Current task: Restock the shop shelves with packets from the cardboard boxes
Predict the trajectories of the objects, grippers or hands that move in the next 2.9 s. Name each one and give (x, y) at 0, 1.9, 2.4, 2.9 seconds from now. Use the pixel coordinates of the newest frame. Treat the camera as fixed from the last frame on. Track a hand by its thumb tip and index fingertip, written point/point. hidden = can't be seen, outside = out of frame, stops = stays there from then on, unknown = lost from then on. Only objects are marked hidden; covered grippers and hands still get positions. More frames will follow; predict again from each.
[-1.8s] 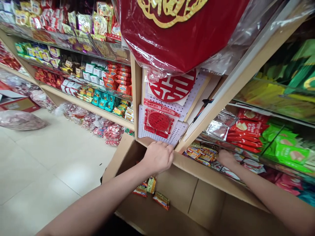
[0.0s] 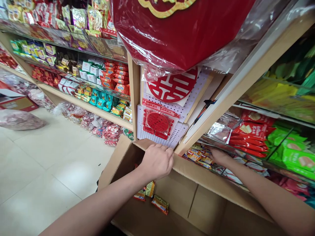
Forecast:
orange and blue biscuit packet: (160, 205) (190, 191) (181, 192) (200, 209)
left hand: (172, 156)/(169, 157) (193, 190)/(192, 183) (184, 188)/(182, 178) outside/(214, 190)

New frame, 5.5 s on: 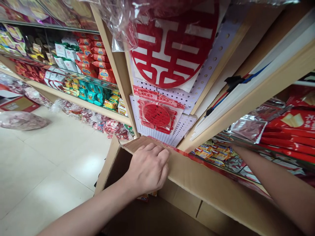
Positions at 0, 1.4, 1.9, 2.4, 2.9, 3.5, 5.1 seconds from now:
orange and blue biscuit packet: hidden hidden hidden hidden (163, 172) (185, 218) (243, 162)
left hand: (166, 161)/(165, 160) (167, 162)/(167, 159) (166, 162)/(166, 160) (165, 160)/(169, 153) (155, 184)/(159, 167) (172, 216)/(178, 210) (174, 170)/(174, 164)

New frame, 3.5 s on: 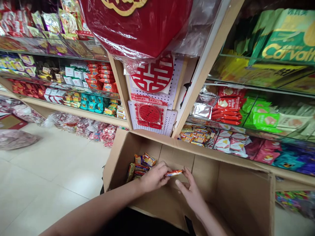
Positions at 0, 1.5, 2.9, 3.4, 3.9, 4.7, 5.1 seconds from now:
orange and blue biscuit packet: (174, 173) (208, 135) hidden hidden hidden hidden hidden
left hand: (166, 177)/(171, 173) (163, 139)/(163, 138) stops
right hand: (180, 180)/(184, 169) (207, 135)/(210, 130) unknown

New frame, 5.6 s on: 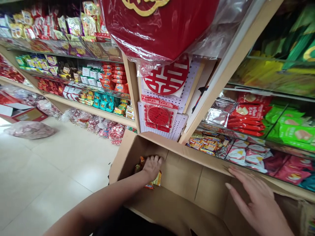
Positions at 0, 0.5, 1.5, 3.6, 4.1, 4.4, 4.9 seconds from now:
orange and blue biscuit packet: hidden (173, 181) (199, 189) hidden hidden hidden hidden
left hand: (156, 170)/(163, 160) (177, 176)/(174, 176) (191, 179)/(182, 178) (169, 140)/(167, 142) stops
right hand: (227, 188)/(227, 171) (199, 192)/(199, 179) (210, 195)/(205, 187) unknown

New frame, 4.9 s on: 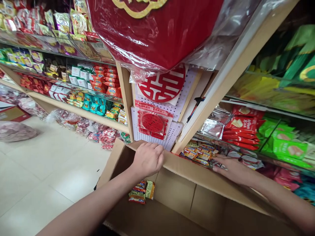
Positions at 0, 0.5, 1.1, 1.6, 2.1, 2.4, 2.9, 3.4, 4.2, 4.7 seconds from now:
yellow biscuit packet with orange stripe: (150, 190) (150, 190) (155, 191) (175, 221) (171, 214) (171, 205) (167, 210) (165, 210) (167, 209) (169, 209)
left hand: (162, 153)/(161, 154) (166, 209)/(178, 205) (153, 196)/(156, 191) (178, 210)/(175, 205) (170, 199)/(167, 202) (168, 197)/(164, 194) (164, 188)/(160, 198) (161, 183)/(157, 195) (163, 185)/(158, 196) (164, 189)/(159, 198)
right hand: (214, 165)/(211, 156) (219, 189)/(216, 178) (222, 194)/(219, 184) (179, 204)/(175, 210) (175, 203)/(174, 205) (179, 196)/(176, 203) (176, 198)/(179, 210) (174, 199)/(176, 211) (177, 198)/(176, 209) (182, 197)/(179, 208)

